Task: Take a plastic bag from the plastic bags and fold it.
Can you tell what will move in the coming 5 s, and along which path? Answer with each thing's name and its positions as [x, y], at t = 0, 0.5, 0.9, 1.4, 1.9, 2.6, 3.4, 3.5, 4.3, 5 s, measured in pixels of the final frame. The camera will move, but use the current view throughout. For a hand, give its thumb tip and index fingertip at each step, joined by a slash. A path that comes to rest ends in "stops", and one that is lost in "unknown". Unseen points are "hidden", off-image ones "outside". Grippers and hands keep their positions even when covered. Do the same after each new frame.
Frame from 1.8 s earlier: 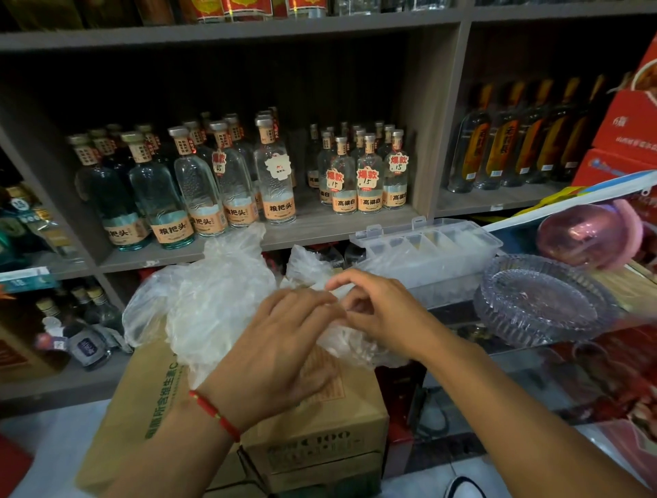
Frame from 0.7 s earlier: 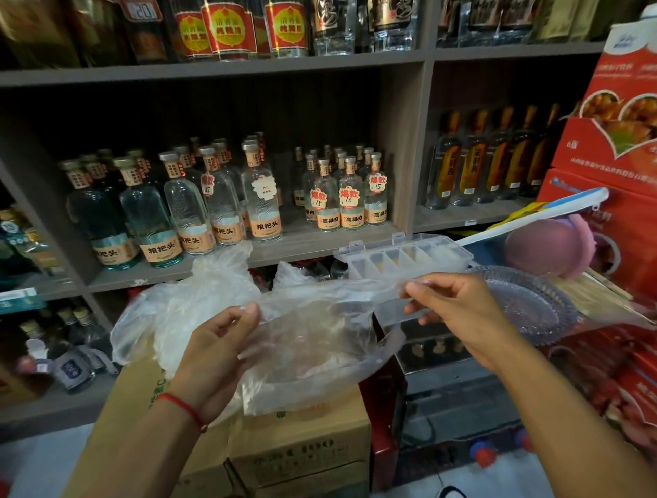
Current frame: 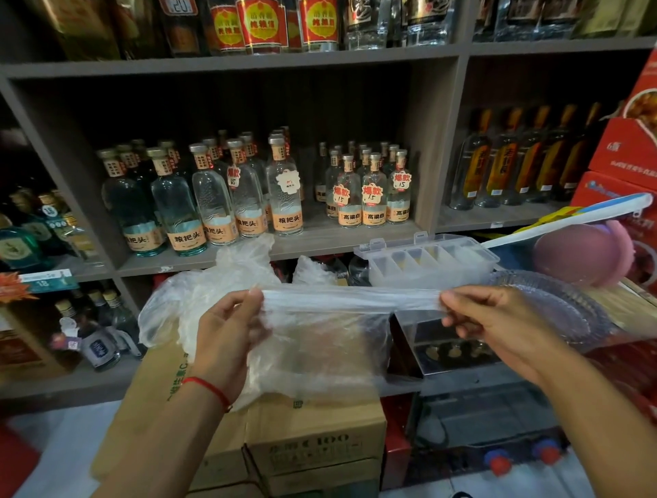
translucent plastic bag: [328, 339] [327, 334] [333, 374] [367, 297] [365, 305] [356, 308] [352, 352] [353, 348] [349, 339] [379, 392]
left hand: [260, 289]/[265, 298] [252, 266]/[259, 281] [307, 286]/[309, 292] [339, 320]/[344, 318] [312, 314]/[304, 294] [300, 305]/[305, 293] [297, 298]/[301, 300] [298, 295]/[309, 324] [290, 286]/[296, 312] [350, 332]/[353, 311]
right hand: [446, 299]/[436, 299] [461, 286]/[450, 288] [336, 316]/[343, 330] [412, 257]/[400, 275] [405, 297]/[413, 260] [406, 296]/[408, 291] [390, 290]/[393, 303] [389, 288]/[393, 295] [406, 276]/[403, 299] [384, 295]/[383, 311]

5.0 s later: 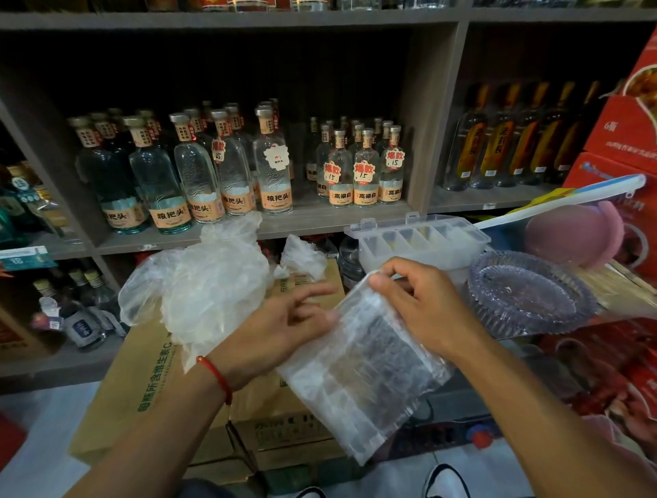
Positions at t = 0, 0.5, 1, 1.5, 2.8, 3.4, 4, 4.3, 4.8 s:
translucent plastic bag: [364, 370] [333, 305] [344, 317] [344, 315] [377, 328] [376, 338] [374, 316] [365, 310] [357, 301]
left hand: [337, 310]/[340, 288] [294, 287]/[289, 272] [303, 298]/[308, 279] [306, 296]/[307, 291] [344, 331]/[346, 312] [333, 308]/[333, 299] [357, 323]/[349, 320] [342, 316]/[341, 317] [332, 308]/[327, 309]
right hand: [372, 273]/[371, 288] [381, 280]/[384, 268] [382, 290]/[377, 278] [383, 289]/[383, 284] [380, 304]/[377, 298] [384, 286]/[376, 284] [359, 286]/[365, 277] [352, 312]/[348, 296] [370, 295]/[361, 282]

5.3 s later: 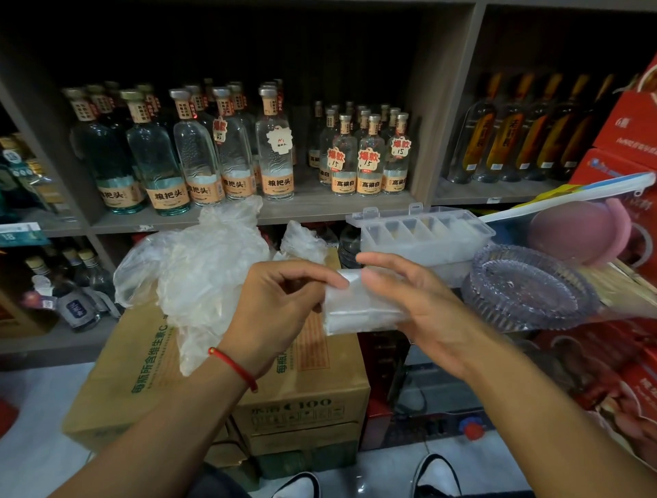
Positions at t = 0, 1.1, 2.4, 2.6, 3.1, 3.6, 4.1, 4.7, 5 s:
translucent plastic bag: [359, 303] [351, 287] [347, 279] [326, 262] [353, 278] [359, 281] [365, 297] [361, 281] [369, 303]
left hand: [318, 288]/[341, 282] [318, 251]/[319, 287] [319, 244]/[325, 273] [282, 232]/[291, 261] [320, 251]/[346, 274] [330, 265]/[345, 282] [347, 276]/[355, 293] [380, 307]/[389, 305] [388, 333]/[398, 339]
right hand: [359, 272]/[352, 256] [345, 265]/[359, 238] [353, 241]/[350, 260] [412, 228]/[393, 257] [341, 257]/[347, 250] [370, 245]/[351, 248] [369, 275]/[359, 249] [362, 268]/[360, 240] [354, 276]/[350, 278]

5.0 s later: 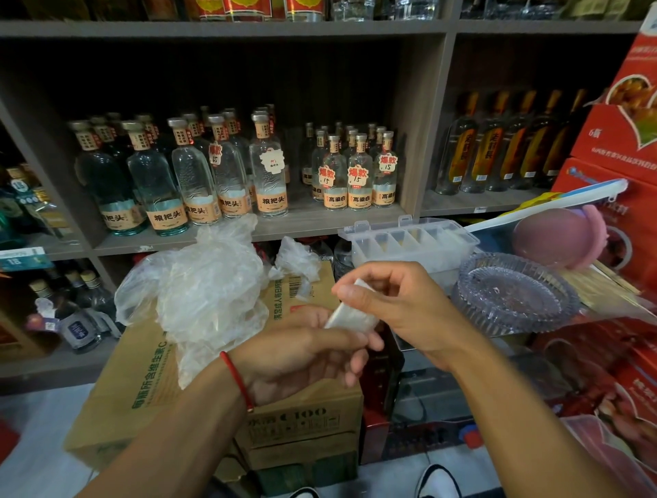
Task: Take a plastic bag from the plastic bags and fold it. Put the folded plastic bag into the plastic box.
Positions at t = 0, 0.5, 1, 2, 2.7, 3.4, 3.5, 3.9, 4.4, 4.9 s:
translucent plastic bag: [352, 311] [350, 287] [347, 287] [353, 279] [444, 247] [444, 232] [442, 230] [442, 235] [438, 239] [437, 238]
left hand: [371, 339]/[382, 345] [322, 266]/[333, 284] [322, 259]/[330, 276] [334, 273]/[340, 295] [428, 237]/[428, 243] [432, 225]/[435, 222] [429, 226]/[433, 223] [433, 226]/[437, 224] [436, 222]/[436, 236] [430, 222]/[431, 235]
right hand: [337, 287]/[334, 289] [357, 246]/[348, 267] [340, 262]/[333, 279] [350, 272]/[347, 280] [453, 253]/[452, 251] [453, 230]/[459, 224] [453, 229]/[456, 226] [446, 234]/[453, 230] [443, 235]/[448, 237] [449, 237]/[443, 243]

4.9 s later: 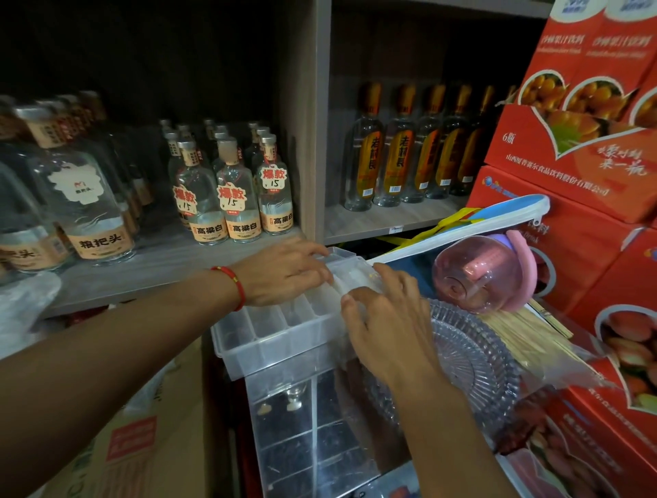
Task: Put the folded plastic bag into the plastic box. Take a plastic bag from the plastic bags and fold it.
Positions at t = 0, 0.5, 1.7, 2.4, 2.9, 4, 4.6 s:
translucent plastic bag: [337, 291] [318, 303] stops
translucent plastic bag: [147, 392] [147, 392] [156, 422] [112, 464] [149, 465] [142, 471] [108, 490]
left hand: [325, 270]/[332, 282] [173, 285]/[197, 272] [37, 403]/[52, 407] [93, 418]/[84, 369] [34, 459]/[91, 376] [62, 396]/[62, 405] [45, 391]/[50, 396]
right hand: [350, 293]/[347, 294] [212, 335]/[208, 334] [193, 359]/[177, 355] [116, 419]/[123, 349] [199, 365]/[175, 370] [225, 348]/[210, 350] [172, 381]/[169, 361]

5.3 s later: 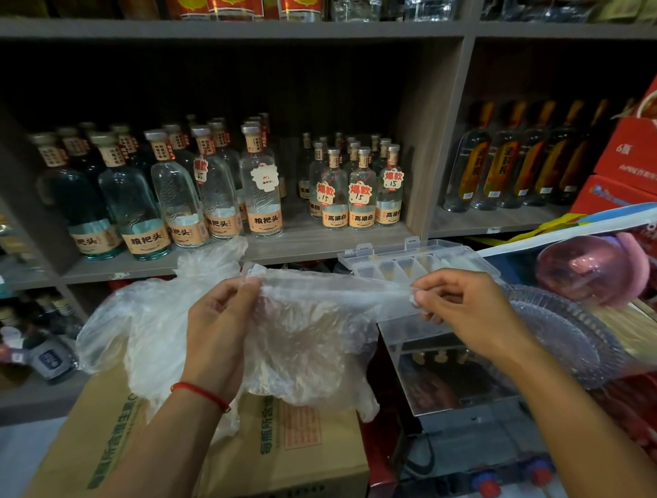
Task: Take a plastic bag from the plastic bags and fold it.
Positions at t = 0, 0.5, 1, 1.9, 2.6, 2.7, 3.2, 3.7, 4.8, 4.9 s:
translucent plastic bag: [313, 334] [321, 330] [317, 342] [370, 365] [321, 347] [321, 346] [325, 356] [331, 354] [316, 284] [325, 296]
left hand: [256, 279]/[264, 287] [251, 274]/[266, 285] [256, 280]/[271, 291] [313, 314]/[312, 314] [264, 295]/[268, 311] [261, 294]/[265, 312] [260, 297]/[266, 307] [252, 291]/[265, 296] [271, 172]/[273, 187] [322, 188]/[318, 198]
right hand: [414, 300]/[412, 291] [443, 296]/[439, 287] [341, 380]/[340, 316] [376, 302]/[360, 293] [401, 313]/[393, 295] [410, 306]/[399, 296] [435, 303]/[439, 322] [452, 298]/[447, 284] [465, 242]/[450, 237] [425, 254]/[405, 227]

